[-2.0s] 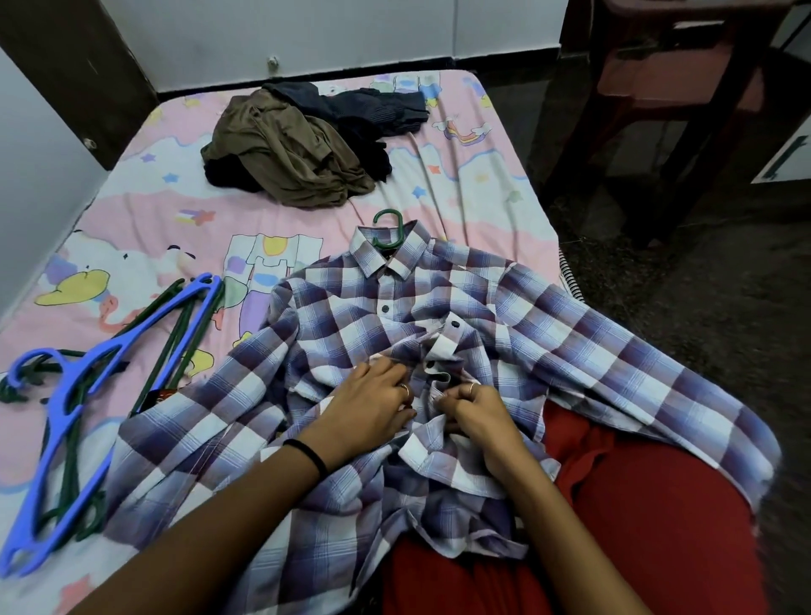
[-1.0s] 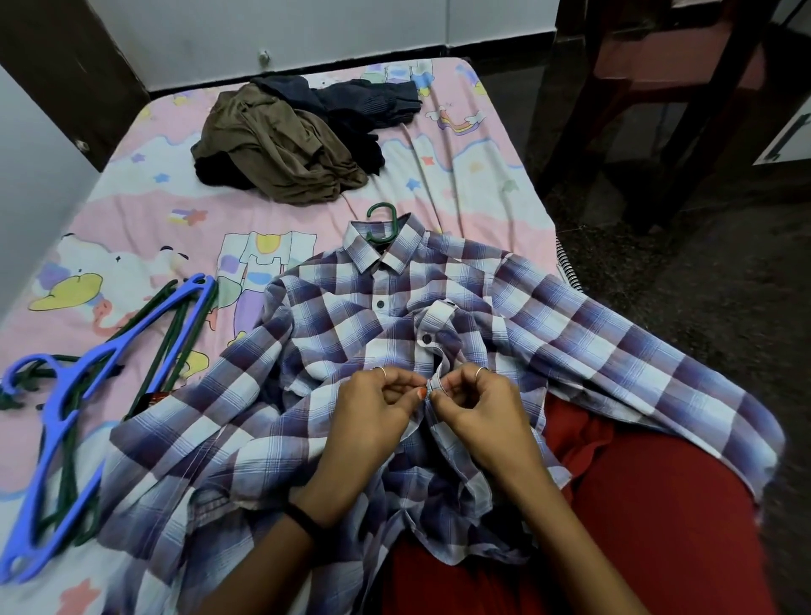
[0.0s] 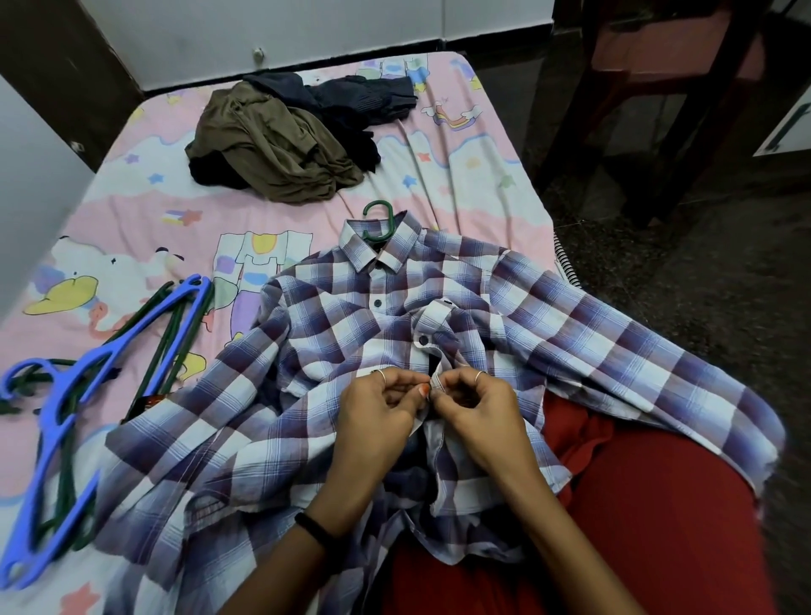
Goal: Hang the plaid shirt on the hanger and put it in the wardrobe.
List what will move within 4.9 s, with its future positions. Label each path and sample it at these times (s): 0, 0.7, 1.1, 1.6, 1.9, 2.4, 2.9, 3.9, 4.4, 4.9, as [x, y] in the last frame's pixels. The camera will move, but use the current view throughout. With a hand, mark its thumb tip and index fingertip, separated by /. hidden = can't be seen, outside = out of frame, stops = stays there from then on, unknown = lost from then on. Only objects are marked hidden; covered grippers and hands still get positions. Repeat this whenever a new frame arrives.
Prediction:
purple and white plaid shirt: [383, 374] [385, 371] [386, 372] [388, 370] [387, 372] [389, 375] [375, 374] [383, 345] [374, 262] outside
green plastic hanger: [379, 231] [379, 231] [379, 231] [379, 231] [379, 231] [379, 231] [379, 231] [380, 229] outside hidden
left hand: [422, 389]/[429, 381] [425, 379]/[431, 370] [426, 383]/[436, 373] [429, 369]/[431, 371] [421, 372]/[417, 365] [418, 378]/[407, 380] [303, 300]/[304, 298] [265, 282]/[268, 290] [134, 75]/[150, 84] unknown
right hand: [425, 391]/[429, 390] [448, 378]/[433, 386] [436, 387]/[436, 392] [429, 382]/[434, 381] [426, 383]/[430, 384] [425, 390]/[433, 389] [427, 295]/[427, 302] [397, 234]/[392, 205] outside unknown

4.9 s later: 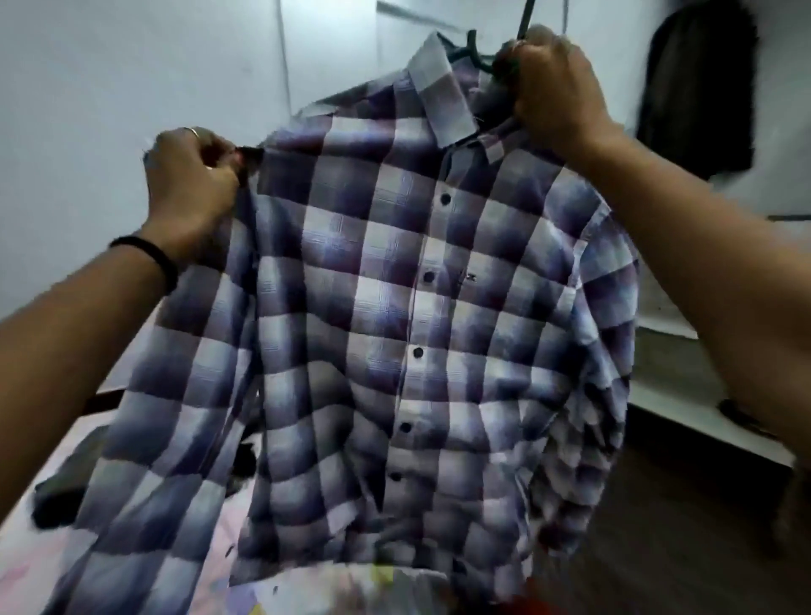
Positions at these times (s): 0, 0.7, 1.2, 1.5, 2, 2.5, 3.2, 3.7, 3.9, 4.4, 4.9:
purple and white plaid shirt: [399, 330] [546, 326] [644, 232] [679, 160] [715, 79] [681, 91] [666, 109] [714, 93] [718, 90] [713, 95] [704, 99]
green plastic hanger: [488, 61] [581, 181] [658, 143] [712, 51] outside outside [707, 22] [735, 8] [739, 6] [744, 17] [735, 30]
left hand: [237, 146]/[236, 149] [457, 256]/[456, 250] [596, 190]/[582, 206] [628, 101]/[619, 113] [681, 1]/[661, 21] [647, 33]/[637, 52] [661, 42]/[657, 48] [692, 38]/[687, 45] [694, 33]/[690, 38] [705, 31]/[700, 33] [718, 29]/[713, 30]
right hand: [518, 70]/[506, 56] [609, 184]/[594, 181] [673, 151]/[676, 128] [724, 82]/[733, 73] outside outside [735, 22]/[741, 18] outside outside [749, 12]/outside [751, 44]/[762, 30]

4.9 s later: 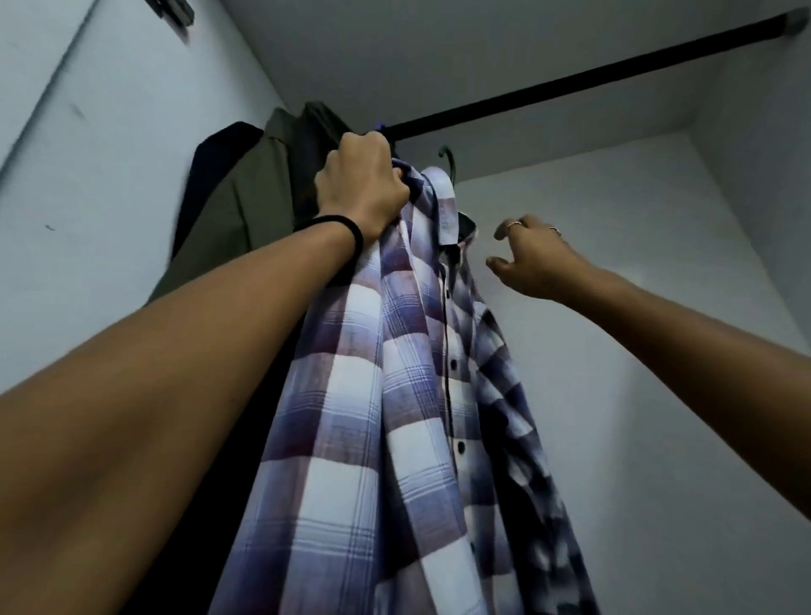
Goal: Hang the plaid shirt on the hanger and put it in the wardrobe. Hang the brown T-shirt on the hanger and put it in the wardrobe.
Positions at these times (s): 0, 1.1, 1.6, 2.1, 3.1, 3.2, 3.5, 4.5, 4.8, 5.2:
purple and white plaid shirt: [399, 412] [399, 334] [394, 346] [447, 432] [465, 526] [465, 526] hidden hidden hidden hidden
green plastic hanger: [451, 178] [427, 120] [433, 136] hidden hidden hidden hidden hidden hidden hidden
left hand: [396, 165]/[380, 171] [382, 101]/[358, 103] [380, 115]/[357, 119] [475, 295]/[468, 263] outside outside unknown
right hand: [484, 258]/[496, 230] [507, 260]/[511, 250] [507, 263]/[507, 248] [540, 349]/[542, 316] unknown

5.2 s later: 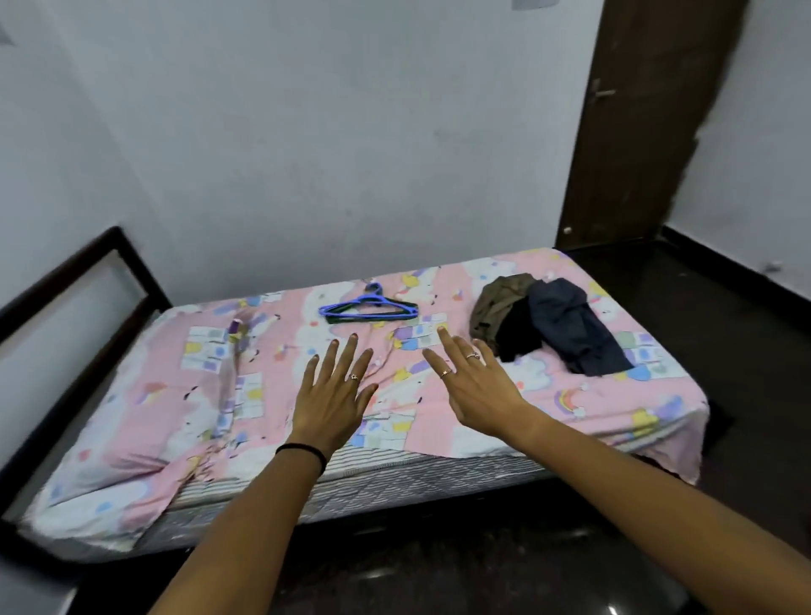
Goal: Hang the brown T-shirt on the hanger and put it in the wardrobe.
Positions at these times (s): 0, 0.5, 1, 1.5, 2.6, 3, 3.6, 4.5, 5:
brown T-shirt: [498, 304] [498, 304] [498, 304] [498, 304] [506, 301] [493, 275] [441, 236] [444, 201] [456, 213]
left hand: [369, 376]/[360, 358] [474, 305]/[464, 302] [505, 269]/[502, 258] [513, 274]/[506, 270] [459, 298]/[449, 295] [462, 299]/[447, 294] [426, 266]/[419, 258] [364, 159]/[372, 162] [369, 147]/[382, 142]
right hand: [468, 412]/[440, 362] [532, 300]/[530, 267] [571, 305]/[582, 289] [565, 306]/[578, 298] [499, 278]/[495, 280] [474, 253]/[471, 257] [444, 150]/[443, 159] [531, 144]/[532, 154] [550, 186]/[560, 187]

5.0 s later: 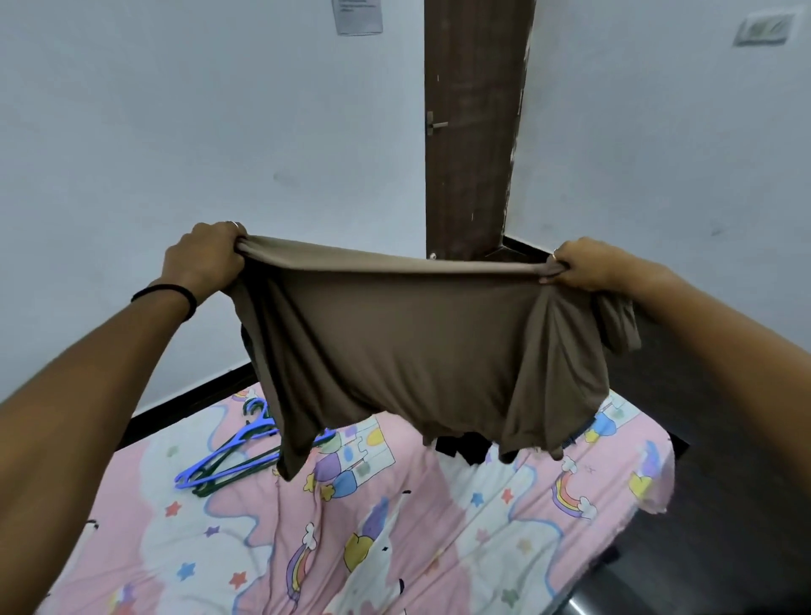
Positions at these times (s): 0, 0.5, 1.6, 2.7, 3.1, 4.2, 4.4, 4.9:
brown T-shirt: [424, 349] [283, 407] [436, 581] [420, 545] stops
blue plastic hanger: [251, 437] [251, 437] [251, 437] [251, 437] [261, 436] [402, 390] [403, 392] [395, 398]
left hand: [223, 255]/[243, 240] [35, 354]/[62, 362] [401, 607]/[403, 594] [317, 478]/[305, 482] [314, 488]/[303, 485] [342, 457]/[340, 448] [337, 462]/[335, 455] [336, 460]/[338, 455]
right hand: [544, 282]/[553, 281] [391, 299]/[370, 299] [482, 480]/[488, 485] [323, 422]/[324, 411] [305, 429]/[303, 426] [430, 390]/[444, 388] [432, 390]/[443, 387] [424, 391]/[431, 388]

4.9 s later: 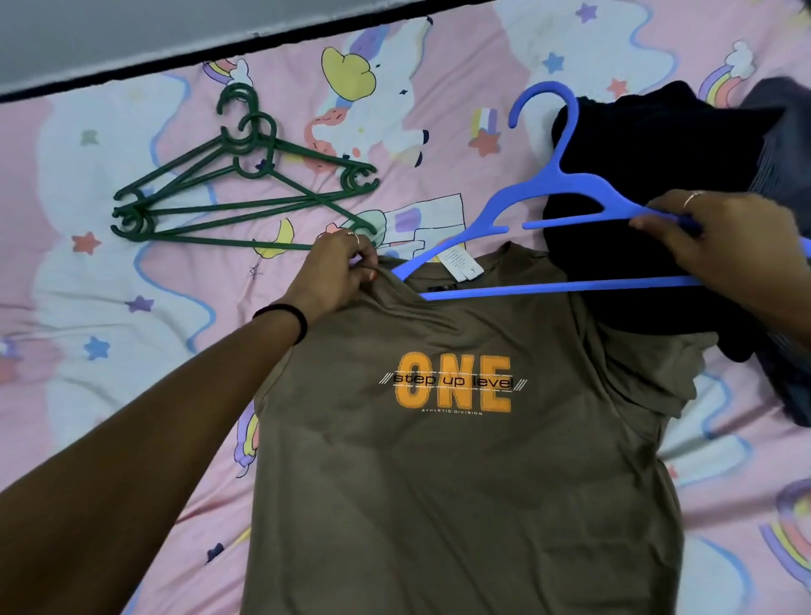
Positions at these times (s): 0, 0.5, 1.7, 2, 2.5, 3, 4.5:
brown T-shirt: [463, 444] [461, 438] [461, 446] [459, 447] [458, 443] [456, 446] [467, 506]
blue plastic hanger: [551, 203] [445, 207] [402, 216] [401, 222] [382, 235] [365, 264] [514, 227]
left hand: [365, 274]/[371, 267] [387, 257]/[386, 247] [403, 214]/[407, 212] [399, 229]/[404, 233] [382, 247]/[378, 260] [364, 281]/[350, 294] [265, 327]/[239, 331]
right hand: [641, 214]/[647, 208] [505, 214]/[519, 206] [471, 289]/[456, 266] [486, 292]/[488, 266] [541, 284]/[534, 276] [540, 284]/[543, 274] [666, 284]/[656, 275]

